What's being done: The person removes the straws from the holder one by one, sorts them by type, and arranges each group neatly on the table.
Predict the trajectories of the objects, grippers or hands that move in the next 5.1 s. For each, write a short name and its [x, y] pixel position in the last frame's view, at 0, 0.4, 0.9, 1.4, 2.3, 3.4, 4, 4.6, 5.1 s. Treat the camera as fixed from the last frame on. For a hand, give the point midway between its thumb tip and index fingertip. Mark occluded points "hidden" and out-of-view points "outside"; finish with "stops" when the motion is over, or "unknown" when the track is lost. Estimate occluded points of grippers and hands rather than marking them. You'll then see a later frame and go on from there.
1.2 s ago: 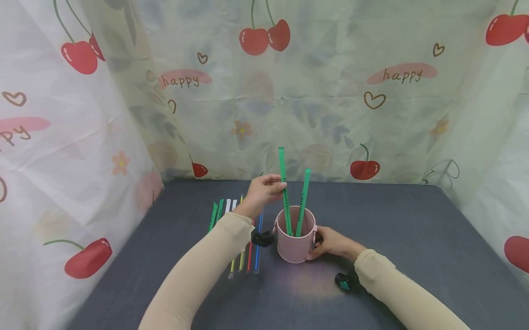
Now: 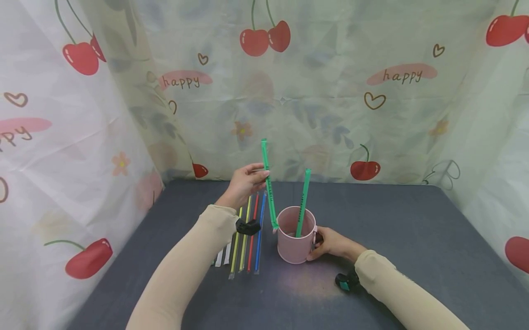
green wrapped straw: [269, 184] [259, 187] [245, 192] [234, 200] [216, 214] [203, 232] stops
left hand: [268, 169] [259, 172] [245, 178] [234, 184] [218, 198] [207, 216] stops

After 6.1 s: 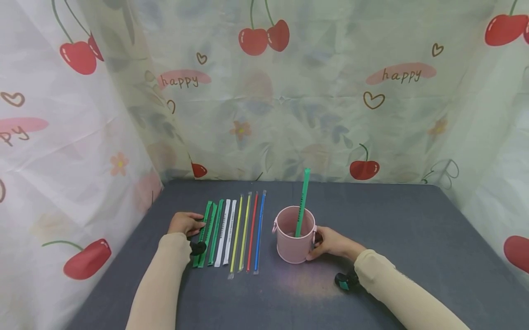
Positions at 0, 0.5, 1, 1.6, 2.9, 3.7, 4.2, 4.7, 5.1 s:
left hand: [206, 218] [206, 219] [205, 217] [220, 197] [292, 192] [302, 201] [303, 203] [301, 201] [296, 195]

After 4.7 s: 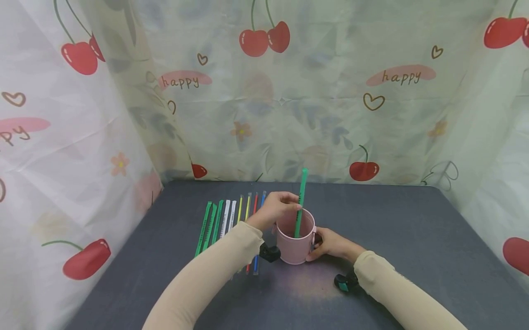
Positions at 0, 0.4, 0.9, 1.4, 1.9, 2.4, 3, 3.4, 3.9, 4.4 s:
green wrapped straw: [301, 206] [296, 201] [292, 197] [288, 194] [283, 191] [278, 185] [267, 186] [260, 189] [245, 196] [230, 203]
left hand: [301, 202] [296, 196] [291, 190] [287, 185] [282, 178] [275, 169] [265, 170] [259, 174] [244, 180] [230, 186]

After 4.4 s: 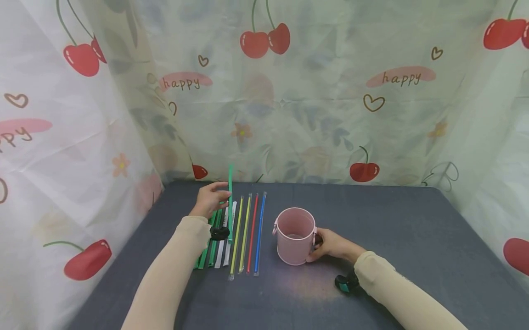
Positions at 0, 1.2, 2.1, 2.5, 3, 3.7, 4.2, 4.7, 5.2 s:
green wrapped straw: [231, 204] [207, 221] [198, 231] [196, 234] stops
left hand: [230, 187] [211, 206] [201, 215] stops

